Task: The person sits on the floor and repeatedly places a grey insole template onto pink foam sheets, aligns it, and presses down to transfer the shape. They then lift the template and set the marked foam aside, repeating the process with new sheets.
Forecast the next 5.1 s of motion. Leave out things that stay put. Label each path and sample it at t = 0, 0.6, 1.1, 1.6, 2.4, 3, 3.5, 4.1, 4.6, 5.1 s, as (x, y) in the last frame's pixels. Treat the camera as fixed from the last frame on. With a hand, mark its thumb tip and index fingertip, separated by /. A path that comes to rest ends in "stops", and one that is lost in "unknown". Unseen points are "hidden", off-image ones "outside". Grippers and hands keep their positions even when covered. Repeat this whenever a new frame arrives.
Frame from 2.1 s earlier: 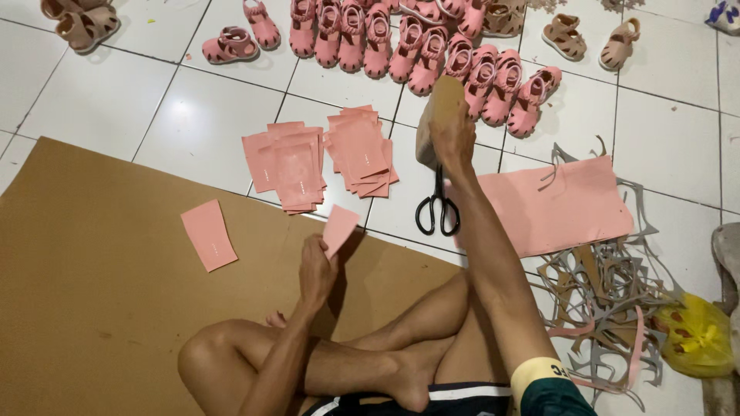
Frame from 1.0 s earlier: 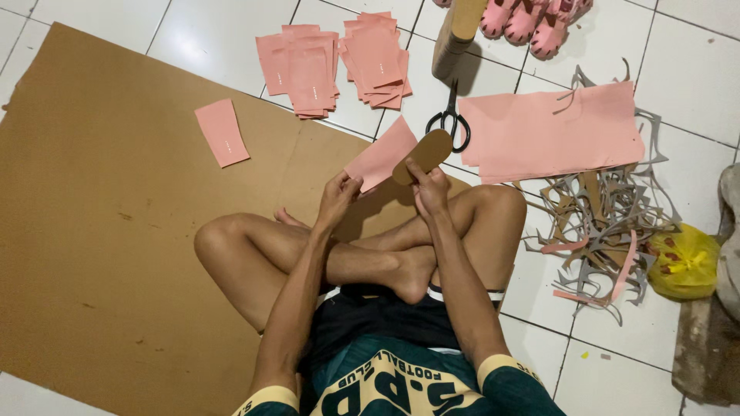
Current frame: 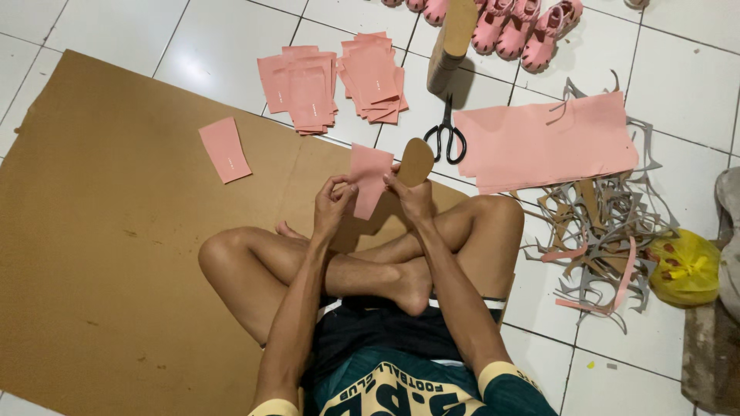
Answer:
pink foam sheet: (369, 178) (379, 169) (386, 144) (376, 181) stops
grey and tan insole template: (414, 165) (432, 150) (456, 141) (439, 165) (447, 178) (467, 172) (469, 174) (461, 175) (455, 190) (441, 189)
left hand: (355, 186)/(353, 179) (351, 187)/(352, 176) (351, 176)/(354, 166) (350, 186)/(344, 173) (406, 191)/(415, 173) (425, 182)/(434, 173) (445, 196)/(443, 180) (435, 198)/(437, 183) (403, 164)/(409, 181) (412, 205)/(416, 199)
right hand: (386, 175)/(391, 169) (399, 159)/(408, 154) (421, 143)/(430, 139) (434, 165)/(438, 158) (465, 145)/(462, 136) (478, 169)/(491, 137) (481, 176)/(501, 141) (502, 155)/(506, 131) (469, 176)/(465, 163) (466, 170)/(466, 157)

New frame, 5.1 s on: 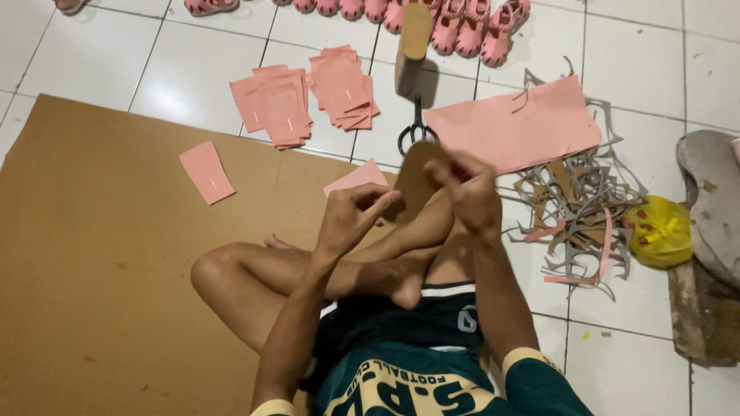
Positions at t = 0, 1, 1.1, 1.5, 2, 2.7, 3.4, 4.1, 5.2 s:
pink foam sheet: (357, 180) (357, 180) (352, 186) (350, 182) (335, 186) (342, 179) (343, 178) stops
grey and tan insole template: (416, 181) (402, 157) (395, 164) (397, 173) (367, 177) (354, 182) stops
left hand: (391, 200)/(394, 195) (327, 190)/(316, 179) (336, 201)/(323, 177) (335, 197)/(322, 181) (326, 207)/(327, 195) (329, 215)/(331, 196) (326, 212)/(326, 193) (328, 217)/(327, 195) (333, 215)/(332, 198)
right hand: (436, 161)/(435, 149) (420, 152)/(420, 150) (411, 159)/(412, 158) (414, 169)/(412, 164) (378, 169)/(384, 159) (363, 173)/(370, 164) (363, 173)/(370, 166) (361, 174)/(369, 166) (372, 177)/(379, 164)

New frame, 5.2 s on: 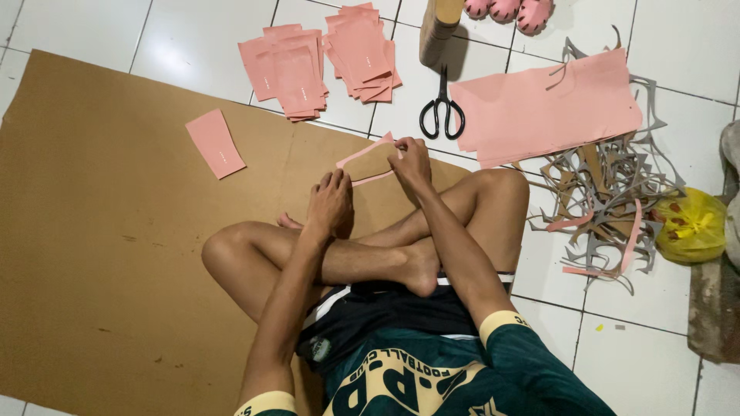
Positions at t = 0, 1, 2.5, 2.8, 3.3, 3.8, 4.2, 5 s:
pink foam sheet: (368, 159) (403, 91) (408, 32) (412, 31) (410, 35) (415, 34) (416, 21) (371, 82)
grey and tan insole template: (371, 162) hidden hidden hidden hidden hidden hidden (385, 0)
left hand: (347, 193)/(346, 175) (378, 158)/(378, 152) (378, 132)/(380, 135) (378, 130)/(378, 134) (384, 133)/(385, 134) (383, 126)/(374, 129) (365, 108)/(372, 95) (366, 127)/(369, 118)
right hand: (390, 154)/(398, 141) (423, 75)/(420, 81) (425, 28)/(426, 8) (428, 24)/(429, 4) (427, 26)/(429, 0) (432, 28)/(429, 7) (442, 2)/outside (405, 81)/(415, 69)

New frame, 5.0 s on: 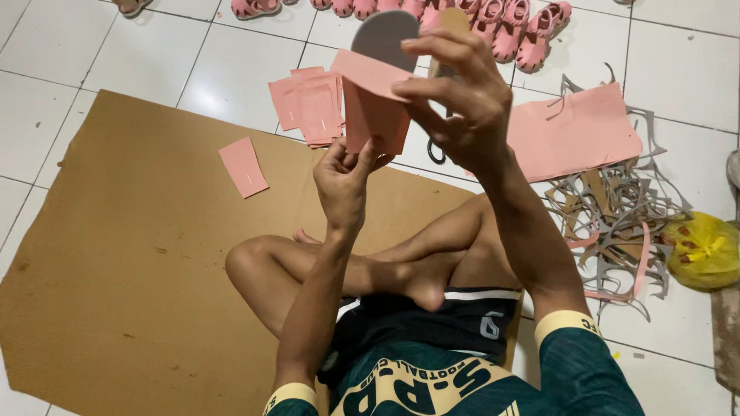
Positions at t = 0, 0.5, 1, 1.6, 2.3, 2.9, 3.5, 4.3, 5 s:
pink foam sheet: (375, 104) (395, 91) (401, 97) (407, 97) (377, 189) (381, 185) (375, 191) (374, 183) (371, 183)
grey and tan insole template: (385, 40) (410, 22) hidden hidden hidden hidden hidden hidden hidden
left hand: (371, 143)/(375, 136) (376, 152)/(379, 152) (387, 153)/(391, 149) (391, 153)/(395, 149) (363, 230)/(351, 207) (374, 241)/(367, 208) (377, 246)/(370, 210) (385, 236)/(367, 201) (385, 242)/(380, 217)
right hand: (401, 100)/(408, 90) (440, 43)/(445, 36) (433, 48)/(435, 43) (434, 48)/(442, 43) (387, 187)/(405, 167) (356, 215)/(366, 183) (371, 174)/(381, 154) (381, 179)/(396, 155) (368, 211)/(371, 191)

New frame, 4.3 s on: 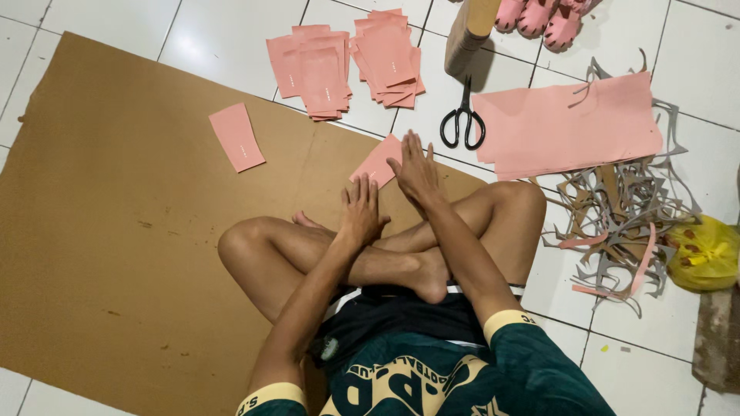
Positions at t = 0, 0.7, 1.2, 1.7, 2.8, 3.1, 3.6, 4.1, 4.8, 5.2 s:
pink foam sheet: (379, 163) (377, 163) (382, 146) (381, 159) (373, 156) (379, 157) (374, 172) (367, 164) stops
left hand: (388, 219)/(371, 181) (387, 226)/(383, 199) (388, 227)/(384, 202) (367, 170)/(359, 146) (373, 205)/(369, 178) (378, 223)/(379, 189) (381, 232)/(374, 191) (360, 186)/(358, 168) (358, 179)/(350, 152) (358, 176)/(350, 150)
right hand: (388, 159)/(405, 134) (373, 195)/(378, 173) (349, 170)/(357, 138) (423, 155)/(424, 140) (365, 153)/(388, 124) (368, 189)/(373, 156) (364, 141)/(374, 118) (367, 187)/(359, 169) (344, 202)/(351, 153) (388, 162)/(404, 143)

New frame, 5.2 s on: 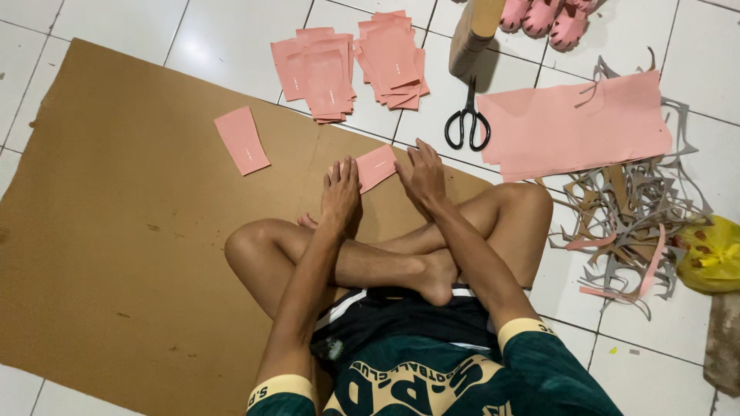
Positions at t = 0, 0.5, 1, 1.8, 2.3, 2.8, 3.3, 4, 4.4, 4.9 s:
pink foam sheet: (375, 168) (381, 143) (378, 153) (245, 141) stops
pink foam sheet: (391, 59) (391, 59) (391, 59) (391, 59) (391, 59) (391, 59) (391, 59) (371, 50) (381, 52) (386, 50)
left hand: (363, 178)/(354, 152) (356, 176)/(349, 175) (380, 179)/(379, 185) (253, 159)/(218, 159) (337, 178)/(332, 170) (403, 144)/(401, 135) (411, 104)/(403, 92) (370, 55)/(369, 58) (374, 56)/(373, 55) (391, 89)/(377, 64)
right hand: (392, 164)/(409, 145) (409, 159)/(409, 152) (411, 167)/(408, 157) (399, 184)/(394, 186) (434, 170)/(430, 170) (496, 144)/(508, 135) (463, 146)/(473, 137) (451, 148)/(456, 141) (448, 154)/(454, 146) (458, 120)/(465, 113)

